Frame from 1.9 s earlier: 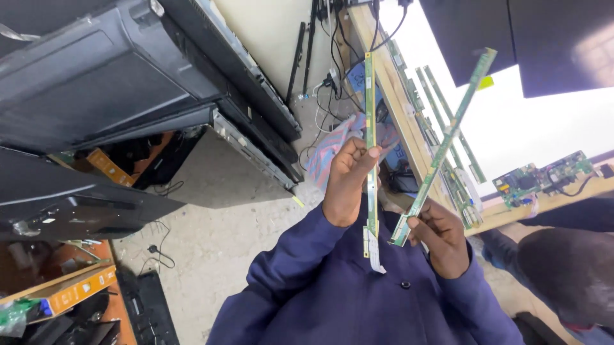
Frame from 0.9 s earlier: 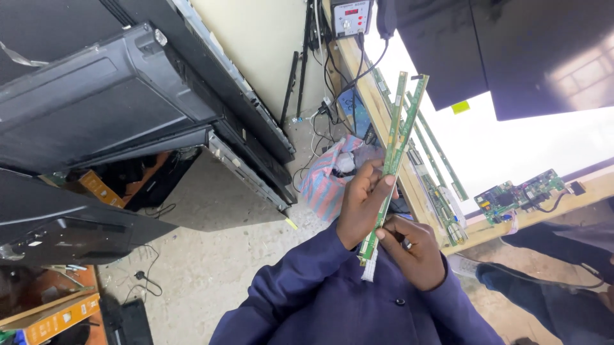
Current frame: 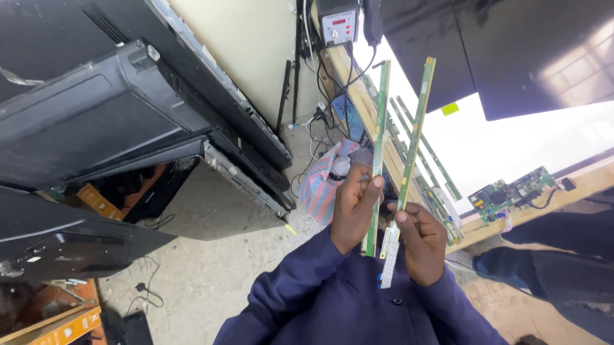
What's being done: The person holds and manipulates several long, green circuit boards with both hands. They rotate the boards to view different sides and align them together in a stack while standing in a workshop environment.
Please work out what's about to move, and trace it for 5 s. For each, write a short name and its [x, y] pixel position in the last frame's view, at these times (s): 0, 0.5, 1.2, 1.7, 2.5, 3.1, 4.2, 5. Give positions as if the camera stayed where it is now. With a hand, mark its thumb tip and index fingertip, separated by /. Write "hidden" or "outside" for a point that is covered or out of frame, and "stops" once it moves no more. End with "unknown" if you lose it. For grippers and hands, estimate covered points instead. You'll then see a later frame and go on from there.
long green circuit board with white ribbon cable: [411, 158] [409, 153] [402, 157] [402, 154] [400, 156] [380, 155] [360, 150] [378, 156]
long green circuit board with black tab: [378, 158] [384, 155] [384, 159] [384, 158] [384, 160] [357, 162] [344, 156] [359, 158]
long green circuit board with gold edge: [429, 148] [429, 148] [429, 148] [429, 148] [429, 148] [429, 148] [429, 139] [423, 162]
left hand: [378, 186]/[379, 184] [382, 181]/[382, 186] [386, 183]/[379, 190] [388, 184]/[381, 188] [385, 183]/[379, 192] [366, 178]/[374, 179] [365, 175]/[371, 177] [380, 182]/[387, 184]
right hand: [400, 213]/[392, 206] [402, 214]/[392, 206] [392, 213]/[386, 210] [390, 211]/[386, 207] [391, 212]/[384, 210] [383, 208]/[374, 215] [453, 175]/[453, 174] [420, 226]/[417, 222]

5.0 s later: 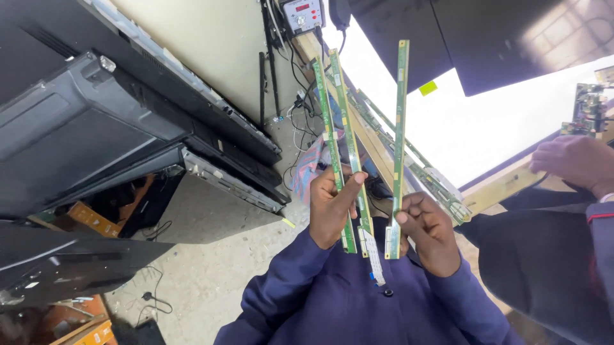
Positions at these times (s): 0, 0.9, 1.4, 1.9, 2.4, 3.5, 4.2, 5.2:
long green circuit board with white ribbon cable: [351, 149] [358, 146] [359, 144] [359, 149] [360, 146] [364, 140] stops
long green circuit board with gold edge: [399, 149] [385, 135] [378, 143] [374, 147] [376, 144] stops
left hand: [356, 176]/[364, 177] [362, 171]/[371, 172] [363, 172]/[371, 172] [364, 180]/[366, 172] [365, 179]/[369, 172] [368, 177]/[370, 180] [368, 179]/[370, 181] [371, 182]/[367, 185]
right hand: [402, 216]/[400, 211] [394, 210]/[392, 204] [390, 209]/[388, 204] [381, 210]/[383, 209] [382, 211]/[385, 210] [393, 206]/[388, 206] [394, 207]/[387, 206] [386, 213]/[386, 215]

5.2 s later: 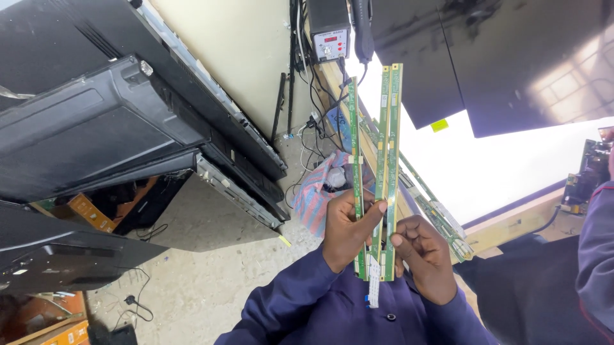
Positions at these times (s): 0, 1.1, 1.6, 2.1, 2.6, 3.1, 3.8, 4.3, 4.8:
long green circuit board with black tab: [357, 176] [360, 179] [362, 179] [362, 181] [362, 183] [363, 184] [364, 179] [383, 168] [380, 173]
long green circuit board with gold edge: [392, 171] [397, 173] [399, 175] [399, 177] [399, 176] [399, 178] [416, 176] [488, 185] [495, 185]
left hand: [383, 207]/[378, 210] [389, 210]/[378, 221] [390, 211]/[381, 220] [390, 211]/[383, 221] [390, 213]/[383, 220] [391, 214]/[384, 220] [390, 209]/[387, 207] [402, 174]/[397, 182] [397, 184]/[380, 195]
right hand: [394, 238]/[394, 241] [395, 239]/[392, 243] [395, 239]/[394, 243] [395, 240]/[394, 244] [397, 241]/[392, 243] [398, 241]/[394, 244] [414, 235]/[414, 241] [470, 244]/[471, 247] [479, 244]/[481, 246]

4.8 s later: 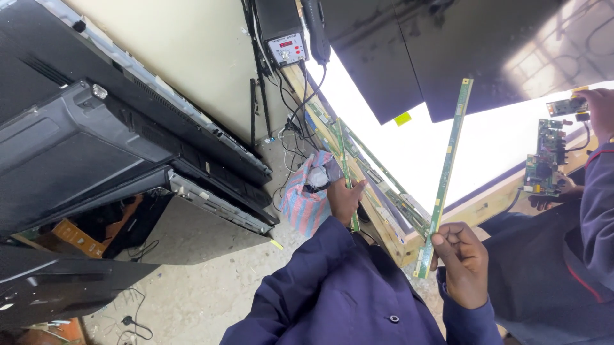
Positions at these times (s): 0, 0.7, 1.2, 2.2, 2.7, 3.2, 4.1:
long green circuit board with black tab: [346, 172] [362, 162] [373, 164] [374, 166] [376, 169] [386, 178] [385, 177]
long green circuit board with gold edge: [444, 177] [388, 159] [393, 157] [387, 161] [390, 163] [401, 167] [399, 168]
left hand: [364, 182]/[348, 194] [363, 181]/[385, 191] [372, 190]/[392, 191] [377, 191]/[389, 202] [380, 197]/[381, 217] [388, 208]/[386, 236] [387, 208]/[385, 229]
right hand: [434, 236]/[436, 238] [397, 227]/[396, 225] [400, 225]/[398, 221] [393, 221]/[393, 223] [394, 223]/[395, 226] [398, 240]/[400, 247] [398, 240]/[402, 243]

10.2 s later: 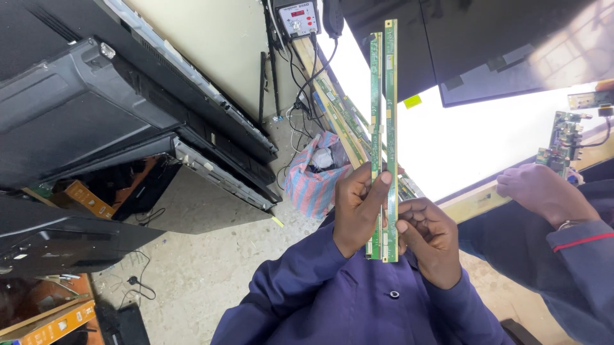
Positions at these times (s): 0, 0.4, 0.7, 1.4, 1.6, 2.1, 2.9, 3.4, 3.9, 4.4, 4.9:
long green circuit board with black tab: [375, 145] [376, 150] [373, 152] [355, 186] [355, 196] [367, 208] [352, 185] [320, 183] [316, 180] [317, 181] [321, 183]
long green circuit board with gold edge: [390, 141] [392, 144] [389, 146] [364, 178] [363, 174] [375, 176] [357, 180] [329, 174] stops
left hand: [387, 181]/[403, 171] [390, 192]/[403, 177] [388, 194]/[378, 216] [349, 185]/[344, 198] [342, 188]/[348, 202] [352, 200]/[376, 196] [362, 190]/[368, 156] [339, 189]/[351, 177] [335, 188]/[344, 175] [336, 188]/[345, 175] [340, 191]/[345, 170]
right hand: [399, 222]/[394, 213] [399, 227]/[391, 222] [395, 228]/[384, 225] [381, 234]/[372, 253] [388, 238]/[372, 256] [405, 242]/[392, 257] [383, 229]/[372, 244] [398, 204]/[394, 202] [422, 197]/[427, 199] [431, 196]/[439, 196] [408, 185]/[419, 184]

